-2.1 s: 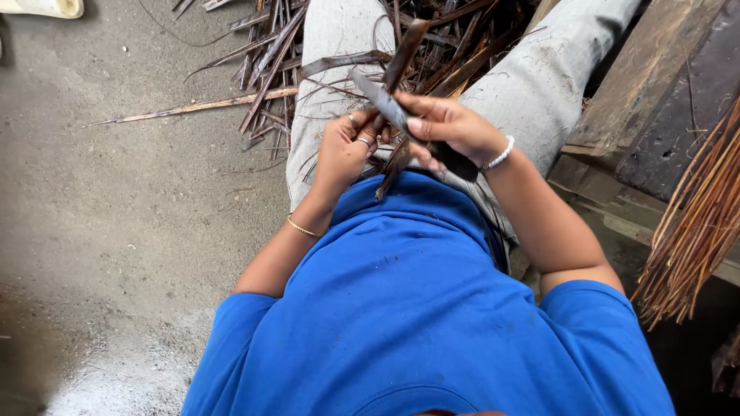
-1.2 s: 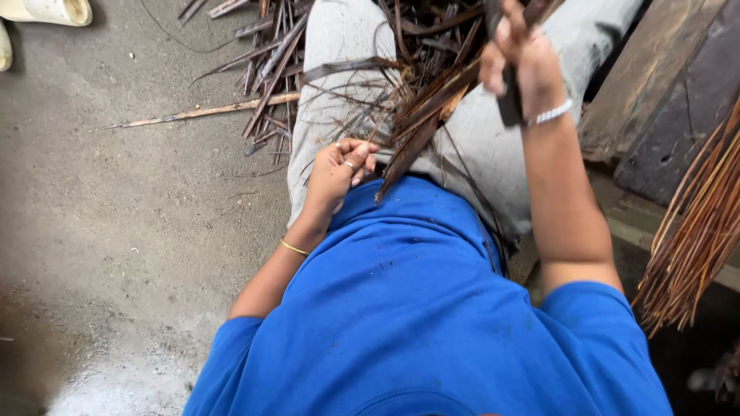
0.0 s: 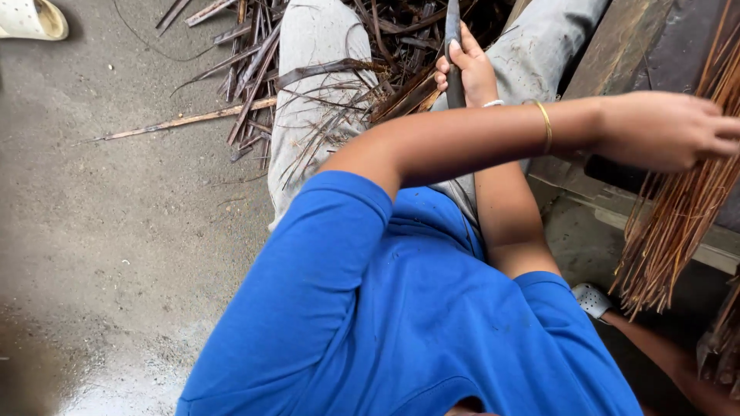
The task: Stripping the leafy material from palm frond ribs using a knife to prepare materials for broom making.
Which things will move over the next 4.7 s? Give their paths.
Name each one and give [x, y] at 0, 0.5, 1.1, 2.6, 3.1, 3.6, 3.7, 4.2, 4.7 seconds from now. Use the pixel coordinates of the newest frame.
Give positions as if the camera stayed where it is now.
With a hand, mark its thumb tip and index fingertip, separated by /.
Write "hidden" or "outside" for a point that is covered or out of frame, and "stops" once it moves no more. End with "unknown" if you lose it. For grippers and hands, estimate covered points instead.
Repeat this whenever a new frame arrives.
dark-bladed knife: [453, 52] [453, 53] [454, 52] [347, 114] [365, 143] [373, 138] [375, 138] [373, 126] [402, 97]
long brown palm frond rib: hidden hidden [353, 43] outside [394, 9] [388, 2] outside [447, 11] [447, 33]
left hand: [697, 158]/[677, 152] [381, 114]/[381, 119] [298, 62]/[303, 63] [334, 96]/[343, 100] [330, 134]/[316, 139] [350, 141]/[356, 136] [345, 142]/[352, 144] [338, 111]/[343, 97] [322, 142]/[346, 112]
right hand: [450, 41]/[459, 17] [449, 42]/[456, 17] [450, 46]/[457, 21] [346, 120]/[322, 74] [372, 144]/[340, 109] [382, 142]/[355, 103] [385, 144]/[358, 105] [377, 123]/[362, 88] [402, 102]/[393, 78]

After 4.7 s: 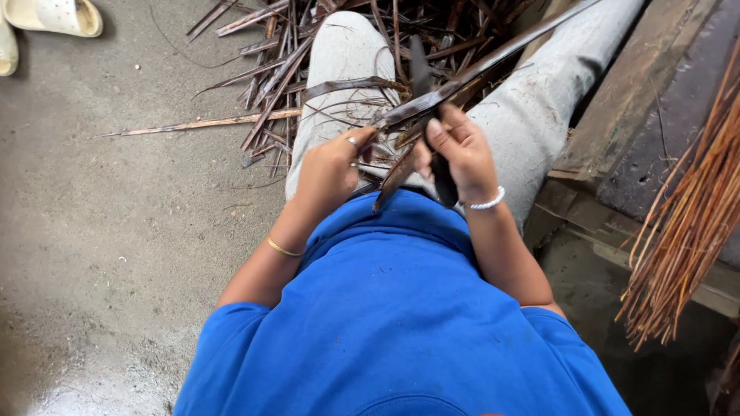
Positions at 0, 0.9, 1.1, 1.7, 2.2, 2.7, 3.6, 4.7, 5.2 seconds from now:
dark-bladed knife: [431, 121] [574, 106] [566, 106] [540, 105] [415, 151] [463, 130] [510, 120] [419, 185] [433, 179]
long brown palm frond rib: [480, 67] [408, 119] [393, 115] [183, 70] [452, 109] [483, 87] [480, 110] [469, 107] [498, 108]
left hand: [349, 157]/[375, 131] [231, 167]/[254, 154] [196, 178]/[219, 165] [179, 161]/[182, 150] [396, 150]/[407, 124] [387, 158]/[385, 174] [374, 183]/[372, 202] [384, 178]/[395, 194] [367, 180]/[380, 180]
right hand: [431, 126]/[424, 103] [580, 96]/[592, 58] [576, 85]/[583, 52] [552, 47]/[539, 74] [417, 161]/[411, 110] [464, 144]/[466, 94] [510, 137]/[524, 81] [422, 196]/[412, 146] [438, 195]/[426, 139]

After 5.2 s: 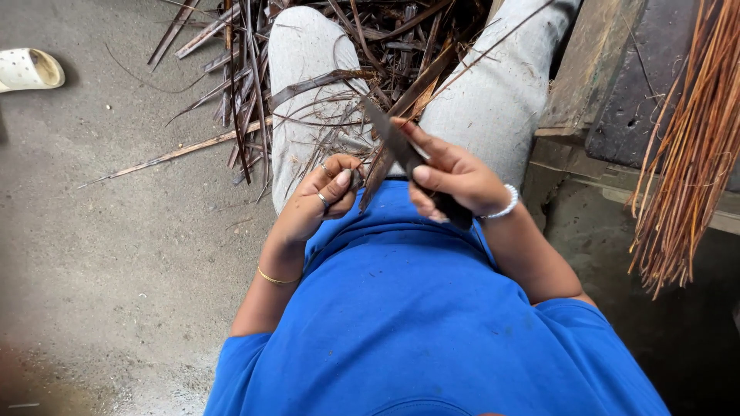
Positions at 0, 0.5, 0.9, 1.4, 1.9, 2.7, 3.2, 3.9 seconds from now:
dark-bladed knife: [413, 161] [437, 132] [476, 94] [509, 59] [461, 98] [444, 122] [478, 87] [543, 69]
long brown palm frond rib: [465, 72] [470, 60] [440, 79] [443, 70] [437, 79] [418, 94] [413, 88] [398, 106]
left hand: [346, 176]/[360, 172] [331, 183]/[338, 188] [319, 188]/[326, 191] [290, 204]/[295, 219] [294, 196]/[305, 214] [286, 182]/[297, 195] [270, 201]/[276, 213] [218, 227]/[226, 227]
right hand: [421, 177]/[398, 121] [445, 153]/[425, 94] [479, 112]/[475, 48] [510, 70]/[523, 10] [469, 117]/[457, 56] [447, 133]/[431, 80] [479, 100]/[477, 39] [542, 39]/outside

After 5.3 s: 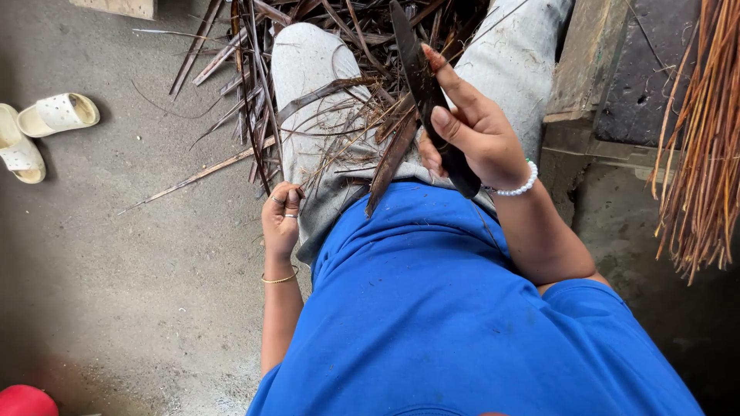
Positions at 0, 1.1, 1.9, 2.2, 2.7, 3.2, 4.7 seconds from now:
dark-bladed knife: [430, 102] [483, 77] [434, 93] [389, 132] [442, 112] [403, 138] [381, 144]
long brown palm frond rib: [399, 87] [401, 100] [335, 109] [403, 108] [426, 103] [414, 86] [371, 98]
left hand: [294, 192]/[303, 194] [272, 216]/[279, 225] [231, 167]/[230, 164] [376, 124]/[374, 119] [385, 157]/[402, 158] [380, 152]/[398, 155] [359, 144]/[368, 156]
right hand: [436, 114]/[429, 51] [484, 77]/[473, 21] [439, 107]/[431, 41] [401, 141]/[380, 92] [449, 120]/[433, 72] [410, 142]/[389, 103] [383, 148]/[357, 114]

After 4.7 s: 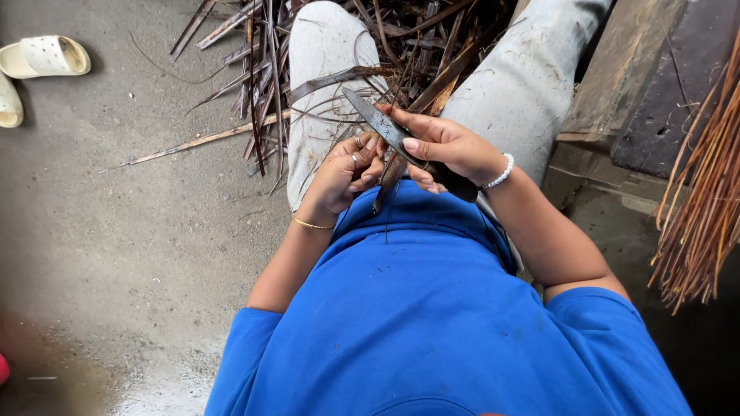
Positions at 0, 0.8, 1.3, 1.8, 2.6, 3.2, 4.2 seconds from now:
dark-bladed knife: [401, 141] [489, 89] [483, 50] [463, 69] [423, 107] [404, 138] [398, 135]
long brown palm frond rib: [397, 92] [424, 111] hidden hidden hidden hidden hidden
dark leafy palm frond rib: hidden hidden hidden hidden [432, 48] [418, 57] [434, 53]
left hand: [376, 137]/[383, 151] [380, 153]/[380, 164] outside [534, 24]/[556, 36] [398, 111]/[395, 88] [363, 140]/[371, 143] [348, 131]/[366, 109]
right hand: [403, 145]/[380, 107] [478, 57]/[476, 74] [485, 50]/[494, 23] [484, 42]/[492, 17] [428, 115]/[413, 77] [410, 141]/[386, 111] [400, 132]/[381, 102]

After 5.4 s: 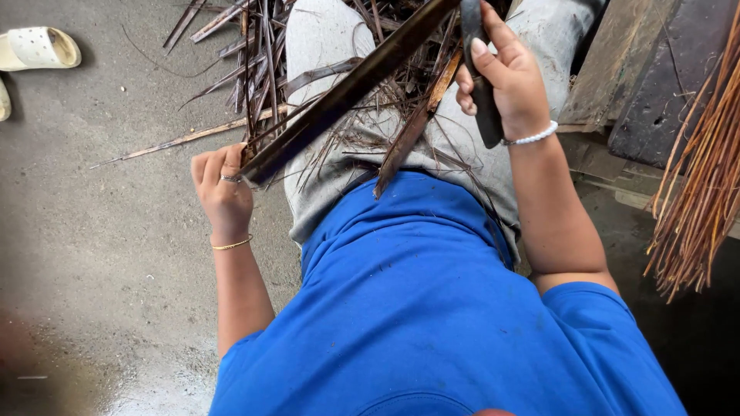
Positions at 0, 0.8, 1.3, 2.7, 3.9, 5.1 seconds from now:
dark-bladed knife: [476, 64] [491, 40] hidden [398, 138] [386, 150] [405, 145]
dark leafy palm frond rib: [358, 79] [293, 72] [35, 294] [434, 59] [518, 75] [438, 73]
wide dark palm leaf strip: hidden [411, 147] hidden [354, 174] stops
left hand: [225, 160]/[238, 141] [120, 199]/[113, 198] [59, 280]/[59, 267] [354, 135]/[367, 131] [341, 130]/[348, 127] [363, 143]/[374, 151]
right hand: [474, 46]/[481, 0] outside unknown

